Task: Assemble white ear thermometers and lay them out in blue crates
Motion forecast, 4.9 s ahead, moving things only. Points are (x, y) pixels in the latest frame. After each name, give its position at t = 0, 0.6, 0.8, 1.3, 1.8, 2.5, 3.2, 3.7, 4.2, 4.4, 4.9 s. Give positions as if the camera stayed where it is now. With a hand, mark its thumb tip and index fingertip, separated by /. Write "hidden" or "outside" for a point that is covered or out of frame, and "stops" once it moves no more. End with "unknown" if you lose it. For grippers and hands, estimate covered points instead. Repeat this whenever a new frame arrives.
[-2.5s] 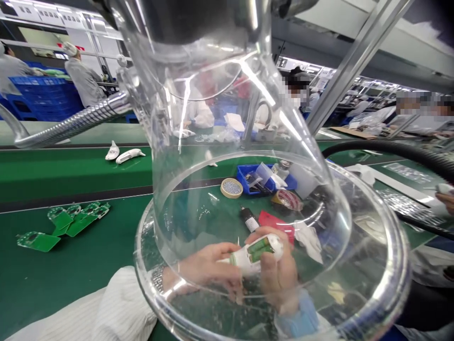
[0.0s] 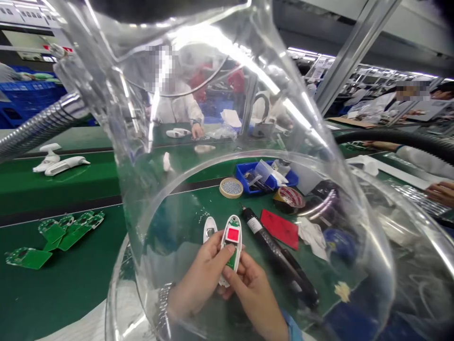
left hand: (237, 243)/(239, 242) (239, 247)/(237, 244) (238, 246)/(238, 245) (238, 250)/(239, 252) (240, 249)/(240, 250) (239, 248)/(238, 247) (239, 249)/(239, 244) (237, 248)/(238, 249) (238, 249)/(239, 255) (239, 248)/(239, 252) (236, 246)/(240, 243)

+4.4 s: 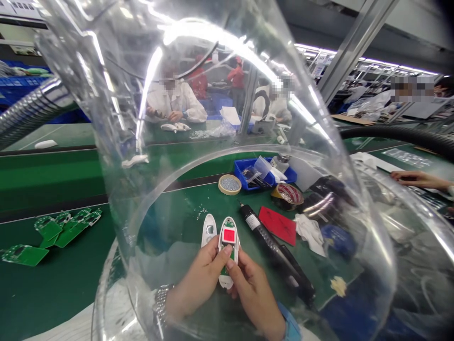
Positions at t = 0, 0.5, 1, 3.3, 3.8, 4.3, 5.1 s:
white thermometer body with circuit board: (228, 250) (228, 245) (231, 248) (172, 236) (164, 227) (157, 233) (157, 233)
white thermometer front cover: (209, 230) (209, 230) (209, 230) (211, 241) (215, 244) (205, 244) (197, 238)
left hand: (237, 244)/(237, 249) (234, 243)/(238, 239) (236, 248)/(241, 244) (179, 225)/(182, 235) (175, 238)/(170, 219) (210, 244)/(211, 234) (206, 247)/(201, 237)
right hand: (225, 258)/(220, 247) (229, 252)/(226, 240) (230, 252)/(224, 248) (216, 272)/(211, 254) (222, 276)/(216, 268) (222, 286)/(221, 274) (216, 264)/(211, 248)

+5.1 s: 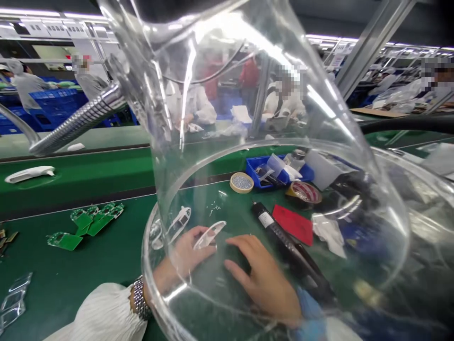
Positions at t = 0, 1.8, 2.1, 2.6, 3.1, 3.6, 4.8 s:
white thermometer front cover: (210, 235) (41, 271) (63, 271) (214, 249) (211, 253) (212, 252) (216, 245)
small clear display lens: hidden hidden hidden (233, 250) (225, 258) (229, 257) (248, 255)
left hand: (219, 244)/(214, 234) (45, 281)/(49, 269) (99, 268)/(94, 255) (229, 246)/(228, 240) (229, 249)/(229, 246) (228, 248)/(229, 241) (231, 260)/(226, 238)

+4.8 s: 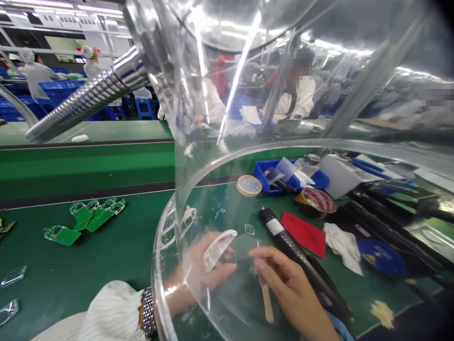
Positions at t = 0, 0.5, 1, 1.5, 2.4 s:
white thermometer front cover: (219, 249) (223, 256) (225, 256) (230, 262) (230, 263)
small clear display lens: (253, 262) (246, 265) (239, 268) (240, 269) hidden
left hand: (235, 267)/(229, 242) (236, 267)/(230, 248) (240, 275)/(230, 248) (242, 279)/(233, 251) (237, 282)/(236, 254)
right hand: (255, 257)/(247, 254) (240, 270)/(230, 251) (241, 270)/(231, 259) (240, 271)/(247, 279) (236, 273)/(243, 276)

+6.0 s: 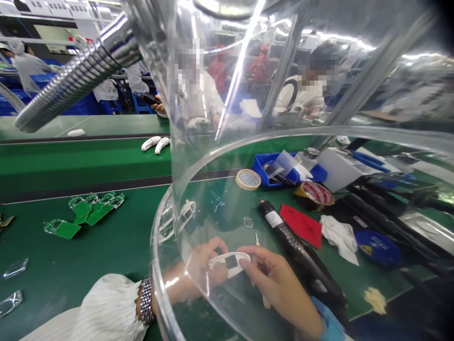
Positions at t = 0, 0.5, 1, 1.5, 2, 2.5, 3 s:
white thermometer front cover: (228, 266) (227, 265) (226, 262) (214, 229) (213, 239) (213, 244) (218, 259)
small clear display lens: (231, 261) (231, 260) (229, 258) (234, 255) (240, 252) (232, 252) hidden
left hand: (227, 267)/(229, 260) (226, 266)/(229, 260) (228, 266)/(229, 257) (218, 250)/(216, 243) (237, 255)/(233, 251) (238, 257)/(230, 258) (244, 272)/(236, 264)
right hand: (241, 256)/(234, 256) (240, 254)/(235, 260) (236, 251)/(233, 256) (252, 238)/(243, 232) (242, 250)/(241, 231) (235, 254)/(231, 253) (243, 248)/(241, 254)

